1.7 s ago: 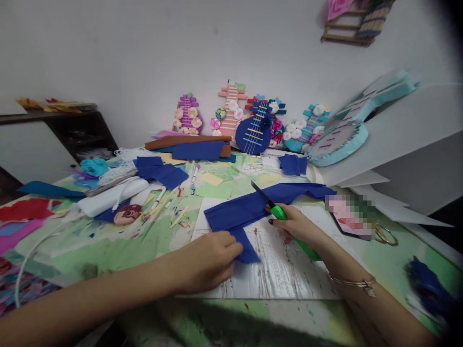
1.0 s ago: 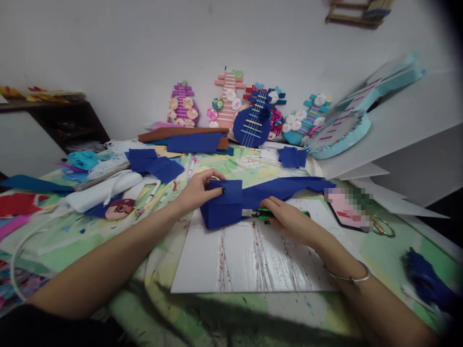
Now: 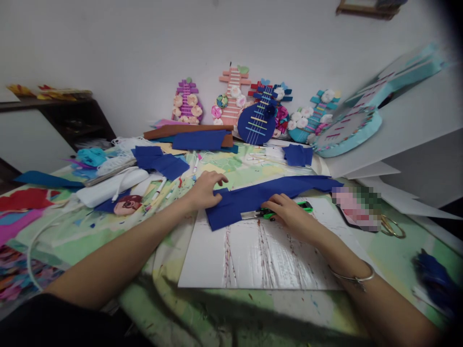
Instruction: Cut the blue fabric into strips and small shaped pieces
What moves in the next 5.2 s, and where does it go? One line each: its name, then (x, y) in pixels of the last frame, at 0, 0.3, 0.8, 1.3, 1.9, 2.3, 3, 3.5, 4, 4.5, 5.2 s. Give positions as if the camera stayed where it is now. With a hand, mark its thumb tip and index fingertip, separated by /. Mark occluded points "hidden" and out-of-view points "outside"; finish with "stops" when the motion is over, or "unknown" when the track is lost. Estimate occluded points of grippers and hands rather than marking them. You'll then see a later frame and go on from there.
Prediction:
small blue fabric piece: (224, 210) (225, 217) (224, 217) (224, 219) (224, 217) (223, 215) (222, 213) (222, 217) (224, 221) stops
left hand: (218, 194)/(228, 185) (239, 207)/(243, 207) (234, 203)/(241, 208) (236, 210)/(240, 213) (234, 203)/(240, 199) (229, 197)/(227, 195) (222, 189)/(221, 189) (223, 197)/(231, 202) (238, 208)/(234, 202) (235, 200)/(234, 203) (240, 205)/(234, 205)
right hand: (275, 213)/(261, 208) (274, 211)/(259, 207) (279, 209)/(260, 207) (278, 208)/(258, 210) (285, 207)/(264, 207) (294, 211)/(266, 210) (289, 210)/(263, 207) (285, 211)/(262, 208) (282, 212)/(259, 212) (285, 214)/(260, 212) (278, 217)/(256, 216)

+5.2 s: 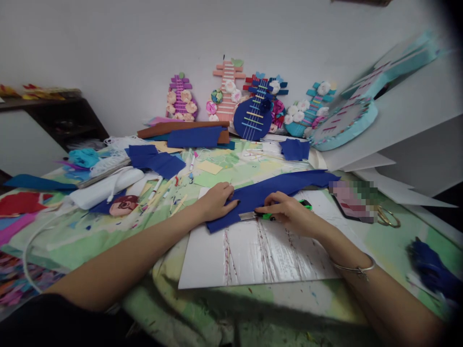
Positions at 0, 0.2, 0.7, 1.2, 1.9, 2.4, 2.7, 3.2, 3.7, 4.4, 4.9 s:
left hand: (238, 201)/(232, 201) (240, 207)/(232, 202) (242, 208)/(234, 203) (240, 203)/(232, 202) (236, 203)/(231, 205) (232, 196)/(229, 193) (234, 195)/(231, 196) (237, 198)/(234, 195) (236, 196)/(233, 194) (225, 188)/(223, 190) (238, 197)/(240, 195)

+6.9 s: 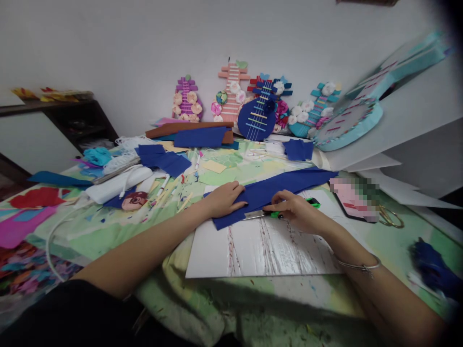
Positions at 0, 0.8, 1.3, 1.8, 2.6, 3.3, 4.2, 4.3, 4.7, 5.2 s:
green utility knife: (277, 212) (273, 214) (275, 215) (273, 217) (266, 220) (265, 222) (266, 223) (265, 223) (265, 224) (267, 227)
right hand: (287, 211)/(262, 210) (278, 214)/(258, 213) (284, 213)/(260, 213) (275, 217)/(259, 217) (274, 219)/(251, 217) (274, 221)/(249, 219) (274, 222)/(249, 220) (273, 222)/(248, 221) (274, 225)/(248, 221) (279, 227)/(251, 227)

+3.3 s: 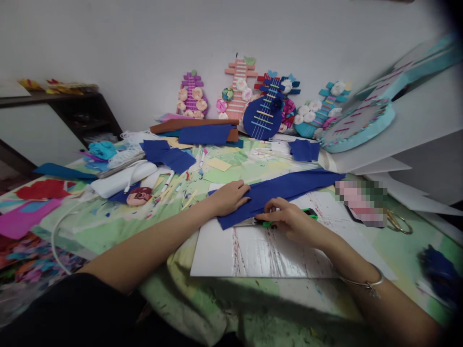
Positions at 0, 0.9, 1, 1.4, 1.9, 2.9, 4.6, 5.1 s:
long blue fabric strip: (279, 188) (279, 188) (279, 188) (279, 188) (279, 188) (276, 191) (259, 164) (259, 164)
small blue fabric piece: (234, 217) (234, 217) (233, 217) (233, 218) (233, 217) (223, 191) (227, 176) (231, 179)
green utility knife: (271, 223) (273, 224) (272, 224) (271, 225) (274, 228) (294, 225) stops
left hand: (251, 200)/(251, 193) (251, 200)/(250, 193) (251, 200)/(250, 193) (251, 200)/(250, 194) (251, 199)/(251, 193) (226, 181)/(222, 182) (233, 176)/(229, 174) (236, 178)/(232, 175)
right hand: (280, 222)/(255, 219) (280, 223)/(255, 220) (279, 223)/(254, 221) (280, 226)/(253, 221) (285, 228)/(257, 227) (302, 193)/(289, 182) (383, 174)/(386, 174) (377, 203)/(386, 207)

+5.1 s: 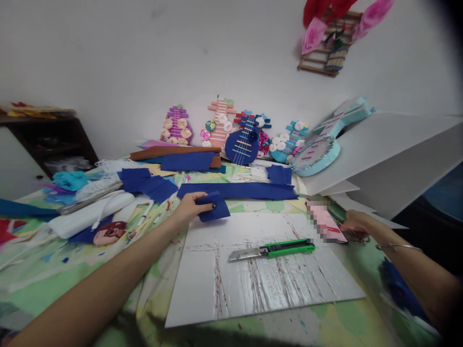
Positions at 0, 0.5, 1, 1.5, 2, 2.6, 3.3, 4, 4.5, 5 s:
small blue fabric piece: (213, 207) (222, 211) (228, 238) (232, 239) (225, 234) (221, 238) stops
gold-handled scissors: (353, 231) (336, 191) (267, 208) (268, 218) (260, 228) (257, 233) (255, 234) stops
left hand: (218, 206)/(214, 202) (228, 211)/(229, 207) (245, 223)/(242, 219) (247, 223)/(242, 219) (236, 217)/(233, 211) (231, 219)/(229, 214) stops
right hand: (341, 220)/(347, 224) (324, 195)/(328, 195) (249, 220)/(260, 211) (250, 222)/(259, 216) (253, 231)/(247, 230) (253, 241)/(246, 240) (251, 243)/(246, 243) (250, 243)/(245, 242) (249, 241)/(246, 242) (249, 243)/(249, 245)

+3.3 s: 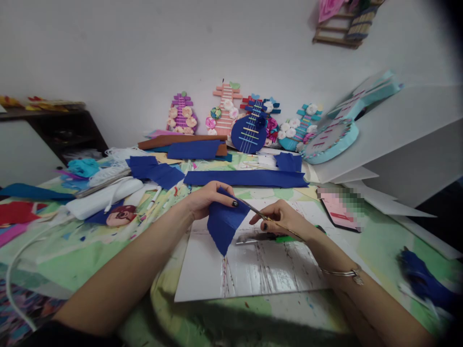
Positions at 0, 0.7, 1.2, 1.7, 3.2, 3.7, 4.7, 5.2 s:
small blue fabric piece: (227, 224) (228, 223) (228, 223) (228, 222) (232, 225) (231, 230) (233, 233) (232, 233)
left hand: (238, 205)/(233, 199) (238, 205)/(234, 200) (237, 205)/(234, 199) (238, 205)/(233, 199) (241, 211)/(241, 206) (245, 214)/(243, 210) (249, 214)/(249, 211) (249, 216)/(248, 212)
right hand: (259, 227)/(253, 228) (257, 227)/(252, 227) (256, 225)/(253, 228) (256, 228)/(256, 231) (252, 229)/(255, 232) (253, 223)/(264, 228) (250, 226)/(268, 231) (249, 226)/(270, 230)

